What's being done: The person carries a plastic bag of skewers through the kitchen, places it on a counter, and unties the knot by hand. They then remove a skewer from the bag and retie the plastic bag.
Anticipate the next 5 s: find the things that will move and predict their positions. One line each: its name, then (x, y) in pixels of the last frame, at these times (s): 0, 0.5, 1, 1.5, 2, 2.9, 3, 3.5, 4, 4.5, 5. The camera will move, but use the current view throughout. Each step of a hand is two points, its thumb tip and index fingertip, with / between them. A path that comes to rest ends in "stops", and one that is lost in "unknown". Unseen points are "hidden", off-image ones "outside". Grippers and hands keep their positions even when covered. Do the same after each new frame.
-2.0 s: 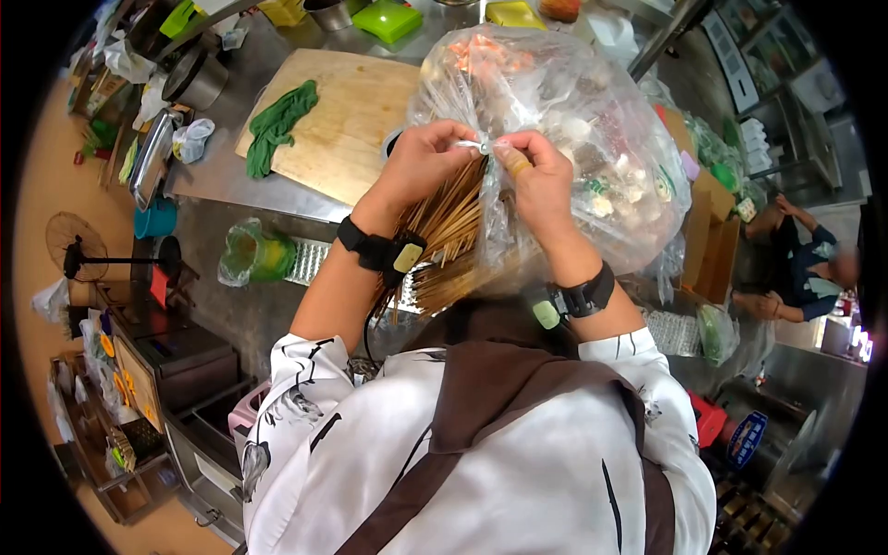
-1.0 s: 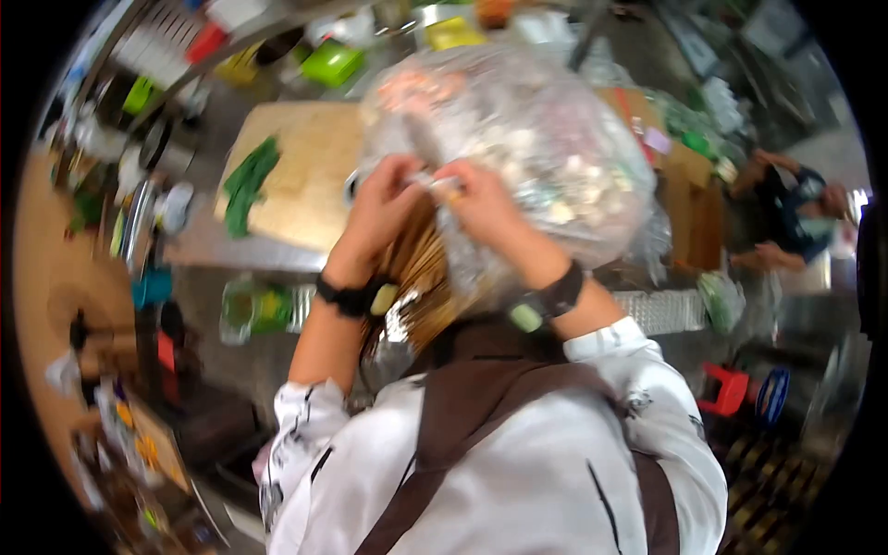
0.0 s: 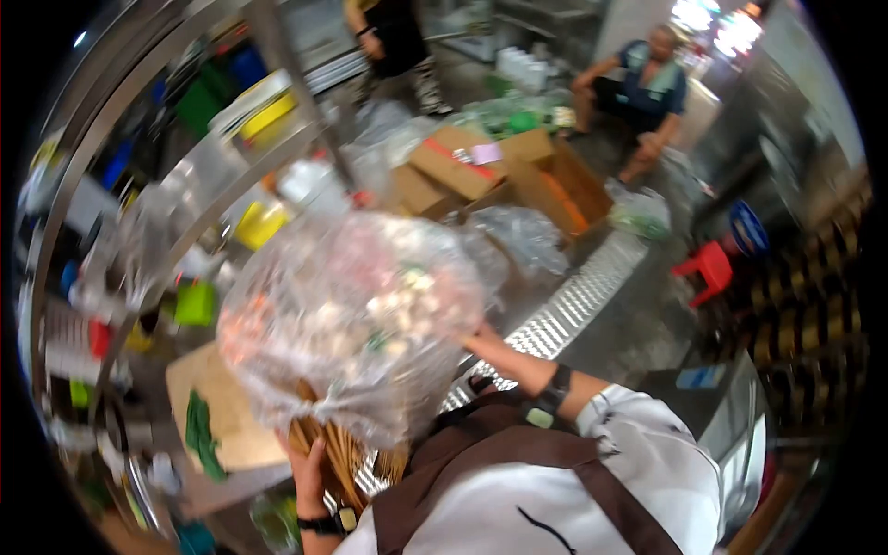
clear plastic bag of food skewers: (350, 326) (347, 316) (336, 328) (306, 355) (303, 349) (294, 360) (298, 357) (295, 362) (297, 358) (298, 352) (299, 361)
left hand: (319, 440)/(279, 421) (323, 429)/(307, 414) (302, 431)/(271, 426) (309, 399)/(297, 392) (299, 394)/(297, 386) (292, 397)/(290, 395) (291, 395)/(289, 393) (297, 401)/(289, 399) (294, 399)/(287, 397) (299, 400)/(292, 404) (296, 406)/(292, 401)
right hand: (451, 330)/(459, 310) (432, 299)/(440, 280) (454, 284)/(477, 256) (305, 399)/(299, 389) (303, 370)/(297, 365) (311, 396)/(307, 394) (312, 387)/(309, 385) (325, 422)/(315, 424) (308, 401)/(300, 393) stops

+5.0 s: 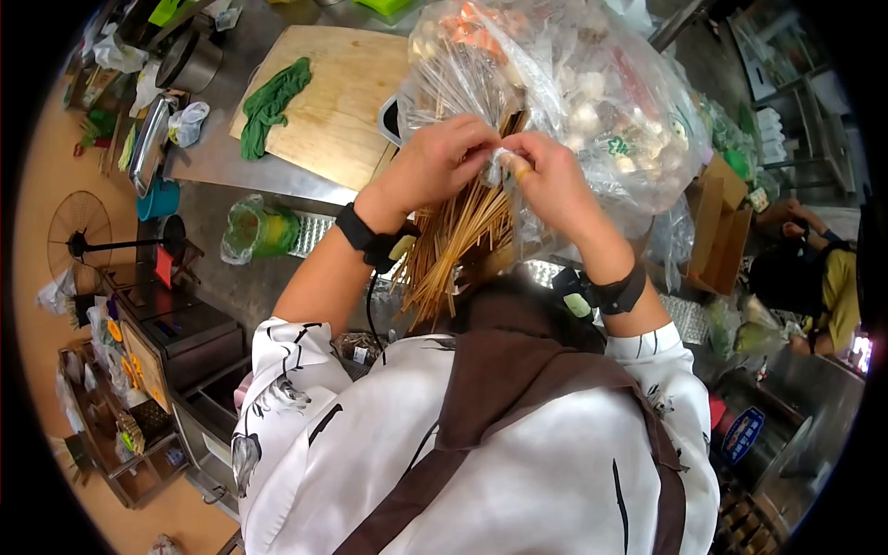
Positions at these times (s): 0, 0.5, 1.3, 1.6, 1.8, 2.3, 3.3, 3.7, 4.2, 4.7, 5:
clear plastic bag of food skewers: (547, 119) (551, 116) (544, 101) (550, 101) (556, 103) (607, 115) (608, 134) (608, 130) (606, 134) (612, 130) (618, 127)
left hand: (485, 151)/(492, 142) (494, 152)/(496, 143) (493, 155)/(495, 145) (494, 164)/(492, 151) (498, 158)/(503, 145) (514, 166)/(531, 154) (513, 161)/(516, 159) (507, 155)/(499, 164) (497, 149)/(495, 158) (493, 146)/(490, 162) (495, 132)/(489, 147)

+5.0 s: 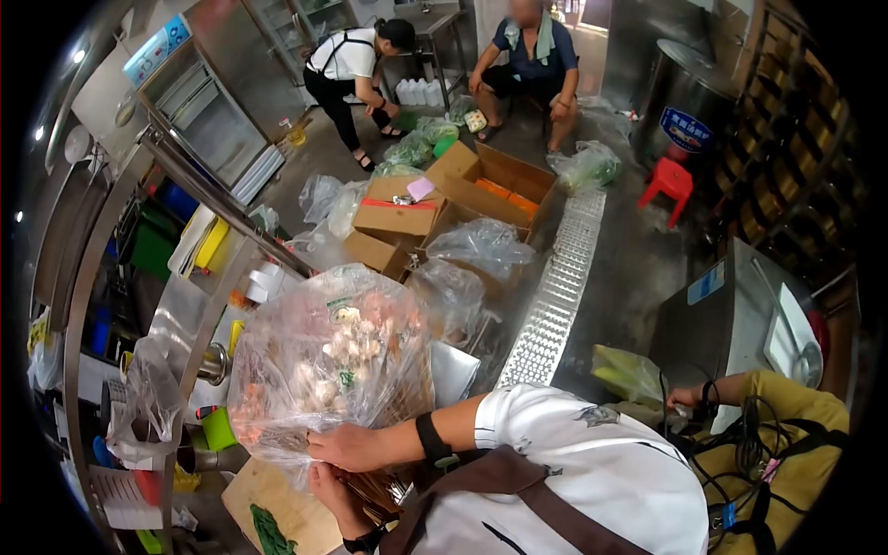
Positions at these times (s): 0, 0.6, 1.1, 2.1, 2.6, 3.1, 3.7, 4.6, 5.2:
clear plastic bag of food skewers: (333, 368) (320, 365) (306, 369) (283, 419) (279, 418) (281, 418) (282, 414) (292, 371) (298, 369)
left hand: (321, 456)/(330, 464) (305, 454)/(304, 459) (301, 457)/(296, 458) (296, 458)/(291, 456) (292, 455)/(287, 454) (296, 459)/(298, 459) (293, 456)/(295, 456) (287, 452)/(294, 456) (289, 449)/(293, 450)
right hand: (327, 459)/(323, 449) (314, 453)/(312, 450) (305, 452)/(302, 449) (294, 452)/(280, 449) (297, 452)/(284, 445) (300, 454)/(286, 449) (297, 450)/(286, 446) (288, 455)/(276, 458) (294, 453)/(279, 454)

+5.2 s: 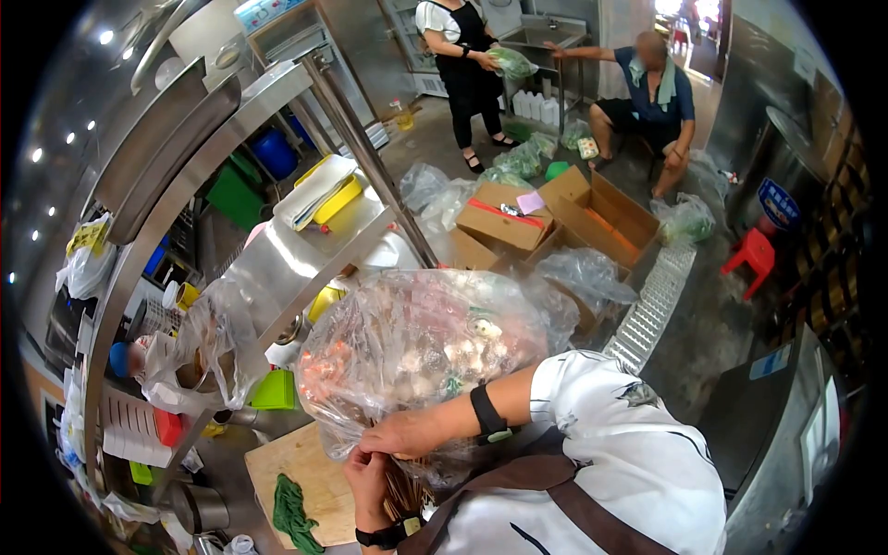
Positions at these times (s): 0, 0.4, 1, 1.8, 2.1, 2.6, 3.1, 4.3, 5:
right hand: (390, 448)/(374, 448) (387, 447)/(369, 445) (389, 447)/(371, 442) (388, 447)/(367, 447) (390, 451)/(364, 448) (388, 448)/(357, 441) (390, 451)/(367, 446) (388, 457)/(361, 453) (384, 465)/(358, 463)

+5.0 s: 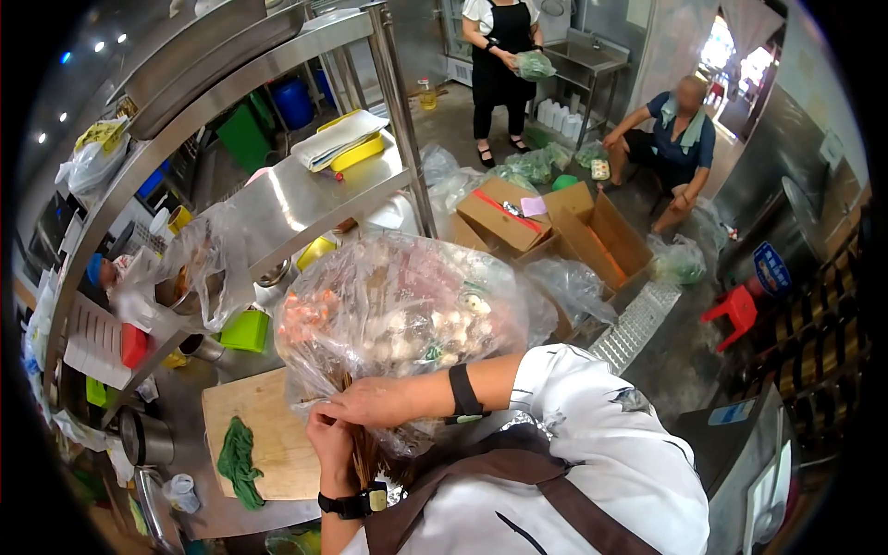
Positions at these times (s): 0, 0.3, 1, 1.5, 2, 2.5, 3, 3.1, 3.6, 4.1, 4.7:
clear plastic bag of food skewers: (398, 327) (398, 325) (401, 326) (399, 323) (365, 336) (347, 348) (345, 348) (344, 348) (349, 349) (388, 328) (408, 336)
right hand: (351, 419)/(326, 412) (352, 416)/(330, 410) (352, 400)/(337, 395) (357, 401)/(356, 397) (358, 407)/(347, 404) (354, 393)/(345, 388) (351, 394)/(351, 388) (351, 396)/(352, 389) (350, 398)/(351, 390) (361, 398)/(357, 392) (362, 403)/(361, 397)

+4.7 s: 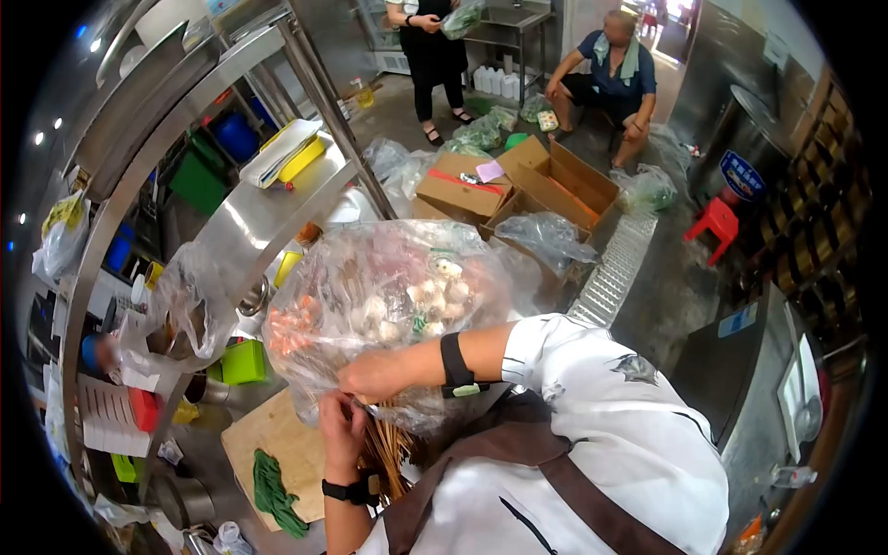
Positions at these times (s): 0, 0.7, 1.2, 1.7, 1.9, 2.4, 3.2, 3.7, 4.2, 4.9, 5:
clear plastic bag of food skewers: (388, 316) (349, 355) (350, 354) (352, 351) stops

